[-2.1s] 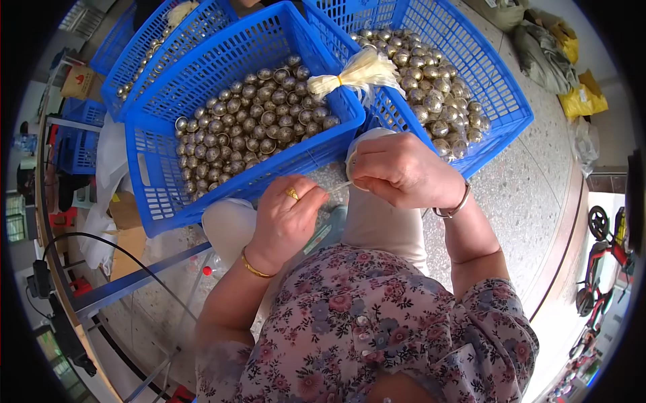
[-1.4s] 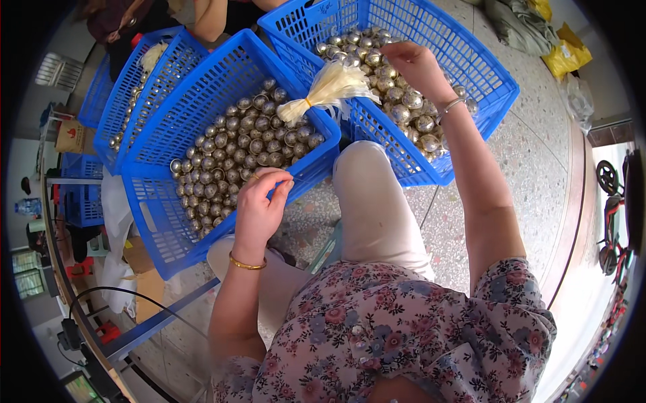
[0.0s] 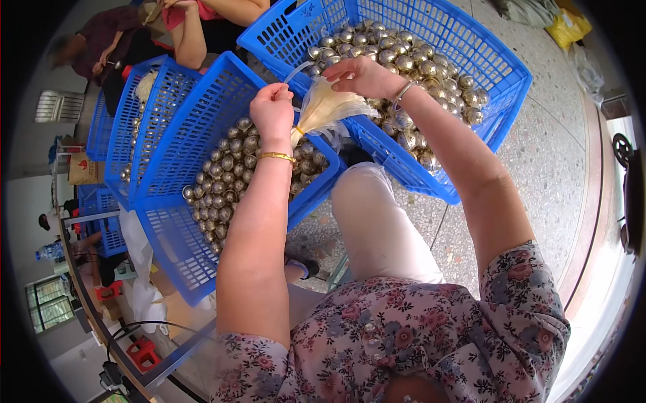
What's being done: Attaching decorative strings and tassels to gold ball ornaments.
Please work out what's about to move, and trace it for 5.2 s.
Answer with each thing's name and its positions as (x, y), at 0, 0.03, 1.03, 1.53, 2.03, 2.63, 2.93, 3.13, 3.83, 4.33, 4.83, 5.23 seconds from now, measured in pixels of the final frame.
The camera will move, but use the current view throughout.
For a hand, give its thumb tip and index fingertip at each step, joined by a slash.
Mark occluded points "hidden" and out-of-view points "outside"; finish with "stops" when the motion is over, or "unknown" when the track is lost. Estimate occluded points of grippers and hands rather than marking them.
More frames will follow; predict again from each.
sheer cream ribbon: (299, 69) (300, 69) (378, 62) (285, 226) (266, 257) (277, 256) (281, 254) (276, 249) hidden hidden (279, 207) (262, 223)
gold perforated ball ornament: hidden hidden hidden hidden hidden hidden hidden hidden hidden hidden (258, 178) (257, 233)
left hand: (284, 87)/(284, 86) (285, 86)/(286, 85) (297, 125)/(293, 118) (275, 236)/(276, 223) (268, 260)/(266, 256) (269, 256)/(275, 252) (268, 253)/(274, 248) (272, 253)/(271, 248) (257, 202)/(254, 197) (297, 176)/(286, 177) (270, 192)/(253, 166) (272, 234)/(239, 219)
right hand: (332, 87)/(324, 80) (330, 86)/(324, 77) (411, 1)/(403, 10) (297, 228)/(296, 230) (275, 261)/(270, 256) (293, 249)/(280, 253) (290, 258)/(277, 258) (281, 248)/(280, 246) (288, 226)/(288, 224) (293, 230)/(291, 229) (283, 209)/(282, 209) (267, 225)/(269, 224)

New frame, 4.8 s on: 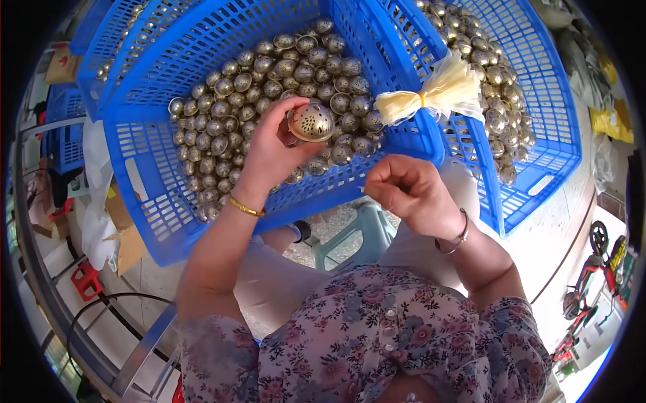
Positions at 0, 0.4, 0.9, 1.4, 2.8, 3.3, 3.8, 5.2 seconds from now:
sheer cream ribbon: (363, 189) (350, 215) (375, 266) (377, 263) (374, 257) (358, 244) hidden (402, 234)
gold perforated ball ornament: (312, 123) (320, 219) (356, 273) (356, 278) (352, 264) (347, 243) (354, 242) (335, 230)
left hand: (322, 148)/(310, 104) (332, 219)/(309, 198) (368, 290)/(352, 231) (373, 291)/(353, 245) (371, 269)/(361, 244) (355, 249)/(358, 246) (351, 237)/(352, 229) (315, 219)/(317, 211)
right hand: (370, 196)/(368, 195) (361, 223)/(357, 218) (385, 270)/(383, 265) (387, 266)/(388, 263) (383, 263)/(384, 258) (365, 251)/(362, 248) (366, 249)/(371, 240) (501, 264)/(497, 257)

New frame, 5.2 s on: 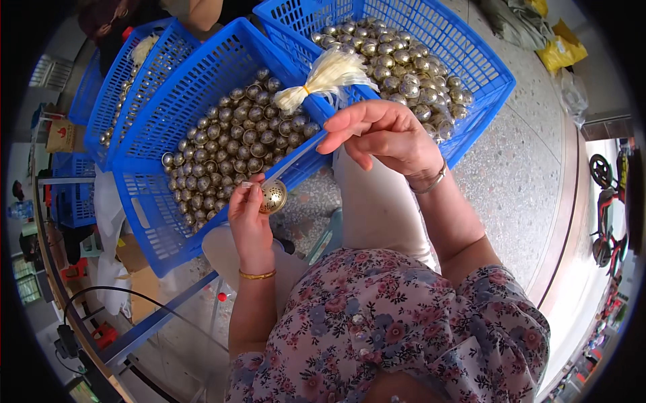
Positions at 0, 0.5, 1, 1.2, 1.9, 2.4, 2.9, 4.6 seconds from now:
sheer cream ribbon: (293, 164) (320, 190) (293, 193) (297, 195) (306, 200) hidden hidden (287, 182)
gold perforated ball ornament: (271, 196) (282, 208) (302, 217) (305, 214) (318, 207) (305, 223) (279, 170) (315, 198)
left hand: (253, 188)/(254, 183) (273, 191)/(274, 188) (293, 197)/(293, 195) (298, 202)/(295, 197) (312, 205)/(306, 192) (311, 203)/(315, 194) (276, 192)/(280, 186) (283, 186)/(282, 179)
right hand: (363, 143)/(330, 126) (356, 178)/(351, 182) (304, 201)/(287, 181) (305, 203)/(293, 189) (308, 195)/(309, 191) (306, 192)/(308, 189) (301, 201)/(301, 199) (301, 184)/(301, 185)

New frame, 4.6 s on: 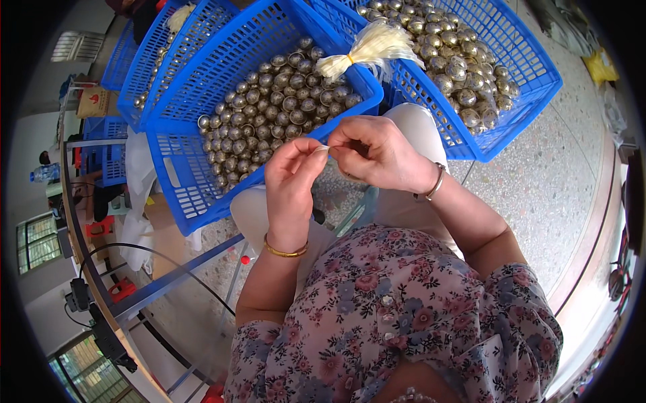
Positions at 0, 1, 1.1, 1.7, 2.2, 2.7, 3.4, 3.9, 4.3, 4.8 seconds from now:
sheer cream ribbon: (324, 148) (333, 146) (333, 147) (329, 147) (334, 137) (342, 141) (389, 206) (478, 100) (478, 45) hidden
gold perforated ball ornament: (352, 167) (356, 171) (356, 168) (351, 165) (362, 144) (371, 145) (441, 128) (479, 121) (466, 48) hidden
left hand: (320, 152)/(320, 144) (333, 153)/(326, 144) (333, 153)/(326, 146) (322, 148)/(322, 146) (320, 146)/(322, 144) (346, 154)/(335, 121) (370, 208)/(372, 205) (358, 144)/(356, 145) (334, 104)/(332, 104) (350, 62)/(349, 48)
right hand: (338, 152)/(339, 153) (340, 151)/(337, 154) (342, 152)/(339, 154) (342, 154)/(333, 144) (360, 133)/(360, 132) (369, 136)/(367, 132) (425, 209)/(421, 201) (481, 96)/(475, 97) (474, 51)/(469, 35) (378, 93)/(374, 89)

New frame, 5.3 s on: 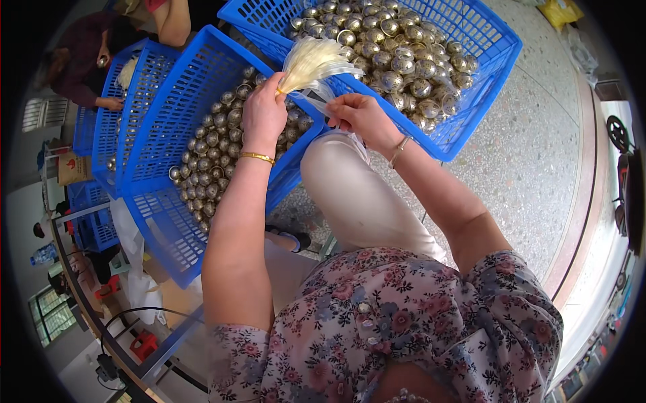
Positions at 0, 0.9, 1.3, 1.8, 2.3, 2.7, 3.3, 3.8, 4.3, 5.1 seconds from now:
sheer cream ribbon: (315, 103) (380, 49) (379, 67) (280, 160) (277, 193) (276, 187) (289, 165) (277, 193) stops
left hand: (285, 93)/(283, 73) (286, 94)/(290, 86) (279, 91)/(276, 72) (285, 183)/(284, 170) (275, 197)/(268, 187) (275, 192)/(272, 186) (267, 190)/(275, 181) (245, 190)/(252, 185) (267, 197)/(267, 197) (245, 147)/(244, 142)
right hand: (333, 107)/(328, 109) (418, 34)/(413, 34) (395, 66)/(384, 65) (288, 167)/(284, 164) (291, 199)/(291, 195) (287, 197)/(283, 191) (304, 188)/(281, 185) (314, 193)/(294, 188) (279, 198)/(275, 196) (289, 191)/(285, 192)

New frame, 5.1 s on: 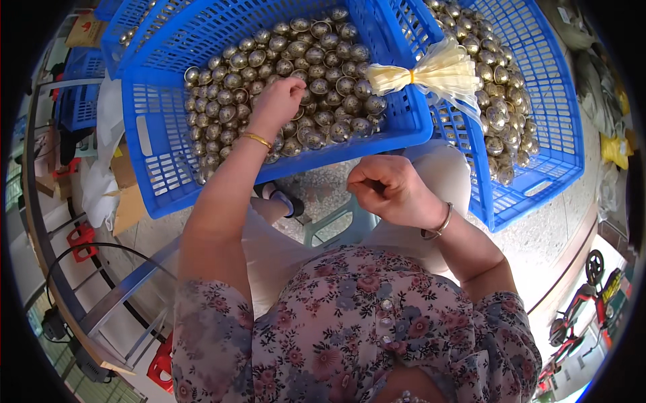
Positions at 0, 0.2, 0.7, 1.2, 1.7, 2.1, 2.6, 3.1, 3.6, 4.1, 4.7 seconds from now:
sheer cream ribbon: (358, 194) (357, 191) (355, 186) (347, 161) (334, 209) (337, 211) (340, 208) (338, 209) (340, 208) (338, 203) (334, 198)
gold perforated ball ornament: hidden hidden hidden (289, 113) (303, 197) (313, 206) (317, 202) (320, 206) (322, 198) (331, 196) (348, 227)
left hand: (302, 91)/(303, 84) (339, 100)/(350, 89) (367, 101)/(374, 95) (270, 111)/(280, 93) (285, 207)/(292, 169) (302, 216)/(303, 174) (310, 214)/(302, 174) (319, 217)/(303, 185) (332, 216)/(337, 214) (323, 202)/(327, 195) (343, 208)/(342, 199)
right hand: (360, 186)/(357, 187) (362, 185)/(359, 185) (370, 185)/(367, 182) (356, 166)/(353, 169) (340, 211)/(334, 214) (342, 214)/(337, 215) (344, 212)/(340, 214) (342, 217)/(339, 215) (342, 213)/(340, 214) (335, 216)/(337, 210) (342, 208)/(339, 205)

